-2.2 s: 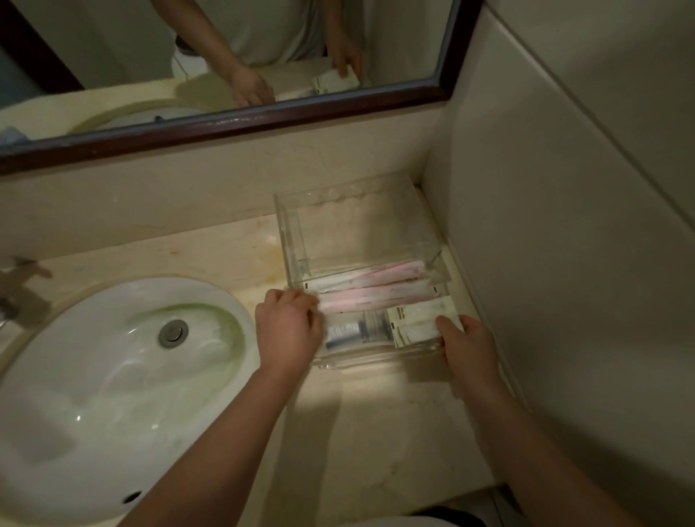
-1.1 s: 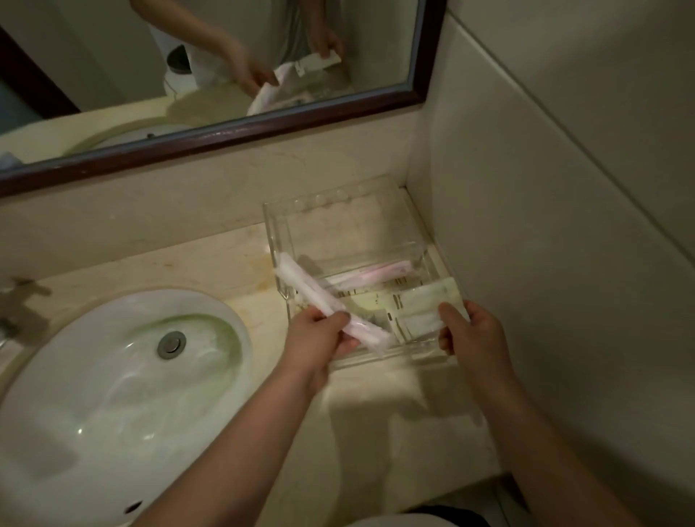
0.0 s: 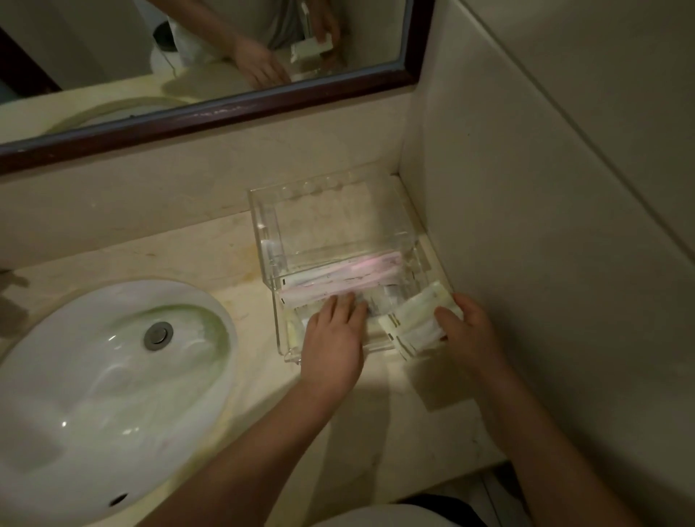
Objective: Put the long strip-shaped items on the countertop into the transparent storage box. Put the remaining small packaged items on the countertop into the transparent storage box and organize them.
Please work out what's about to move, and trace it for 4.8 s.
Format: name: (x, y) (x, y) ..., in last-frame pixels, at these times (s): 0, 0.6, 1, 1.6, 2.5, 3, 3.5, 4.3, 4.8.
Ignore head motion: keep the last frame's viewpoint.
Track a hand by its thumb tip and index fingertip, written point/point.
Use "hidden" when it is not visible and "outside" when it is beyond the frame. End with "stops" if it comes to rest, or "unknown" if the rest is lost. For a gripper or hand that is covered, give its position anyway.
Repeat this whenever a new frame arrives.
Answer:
small cream sachet with printed label: (420, 319) (379, 299) (400, 310) (383, 295) (383, 316) (383, 316) (383, 316) hidden hidden
left hand: (351, 339)/(362, 303) (327, 349)/(347, 324) (352, 329)/(340, 290) (368, 303)/(371, 308) (343, 332)/(353, 327) (352, 361)/(364, 317) (42, 450)/(40, 416) outside outside
right hand: (436, 310)/(428, 310) (396, 287)/(384, 275) (415, 311)/(416, 308) (428, 292)/(413, 298) (385, 298)/(379, 298) (392, 331)/(393, 311) (143, 408)/(141, 379) outside outside

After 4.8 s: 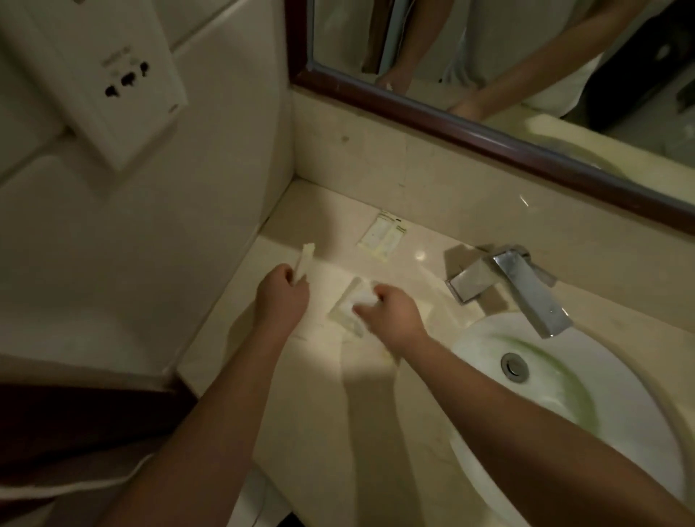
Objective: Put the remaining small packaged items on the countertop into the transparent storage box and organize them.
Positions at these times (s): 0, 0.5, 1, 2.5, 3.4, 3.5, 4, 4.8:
cream striped packet: (304, 263) (291, 280) (485, 365) outside outside outside outside outside
white striped packet: (355, 305) (371, 241) (524, 417) outside outside outside outside outside
small cream sachet with dark stripes: (382, 235) (382, 224) (538, 387) outside outside stops
left hand: (302, 281)/(297, 290) (286, 304)/(297, 283) (492, 382)/(497, 397) outside outside outside outside outside
right hand: (354, 306)/(365, 303) (375, 242)/(382, 237) (526, 414)/(530, 398) outside outside outside outside outside

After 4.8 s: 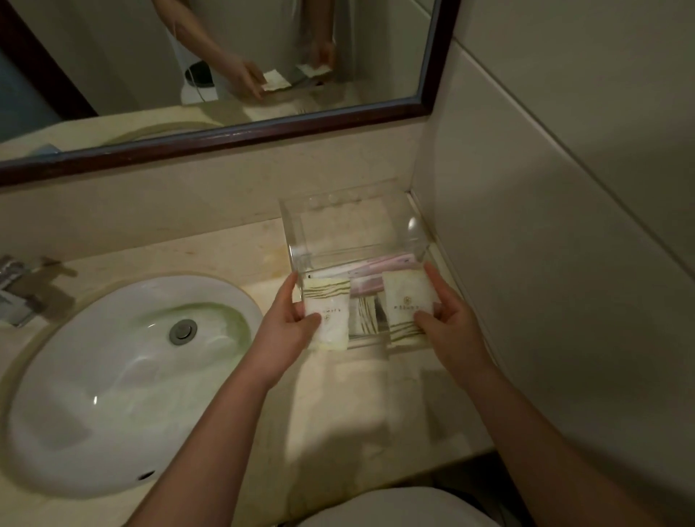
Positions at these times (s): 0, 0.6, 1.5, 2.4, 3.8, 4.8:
clear plastic drawer: (367, 302) (367, 302) (367, 302) (367, 302) (360, 266) (360, 262)
cream striped packet: (409, 308) (429, 298) (414, 297) (388, 226) stops
white striped packet: (327, 312) (354, 312) (366, 306) (342, 244) stops
left hand: (317, 315)/(309, 273) (335, 292)/(336, 296) (349, 318)/(353, 294) (379, 341)/(365, 298) (330, 281)/(294, 288) (347, 266)/(297, 280)
right hand: (417, 315)/(424, 264) (439, 292)/(424, 289) (407, 299)/(405, 283) (391, 315)/(394, 285) (395, 263)/(421, 258) (382, 259)/(428, 252)

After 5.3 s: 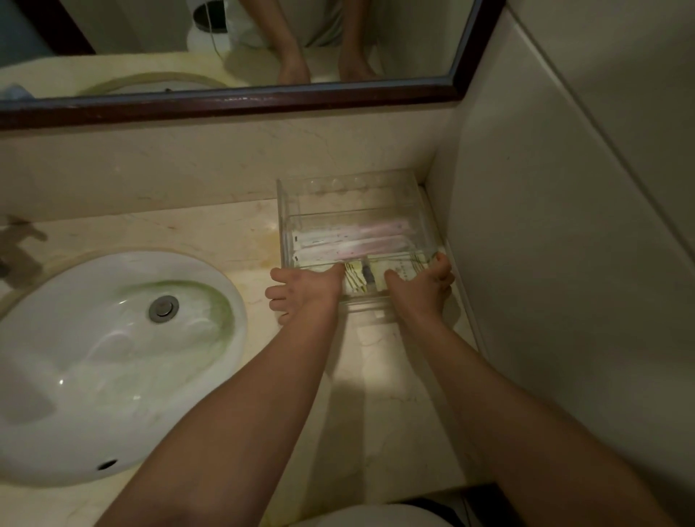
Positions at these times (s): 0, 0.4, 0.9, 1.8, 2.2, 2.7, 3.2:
clear plastic drawer: (361, 259) (359, 258) (359, 257) (357, 249) (356, 238) (355, 228) (356, 225)
left hand: (342, 265)/(281, 276) (352, 263)/(280, 272) (345, 263)/(276, 270) (339, 292)/(295, 260) (335, 279)/(298, 262) (324, 262)/(289, 266) (302, 282)/(285, 280)
right hand: (389, 273)/(437, 257) (386, 270)/(435, 258) (387, 269)/(435, 256) (398, 291)/(439, 246) (395, 276)/(440, 241) (396, 259)/(439, 244) (403, 265)/(427, 258)

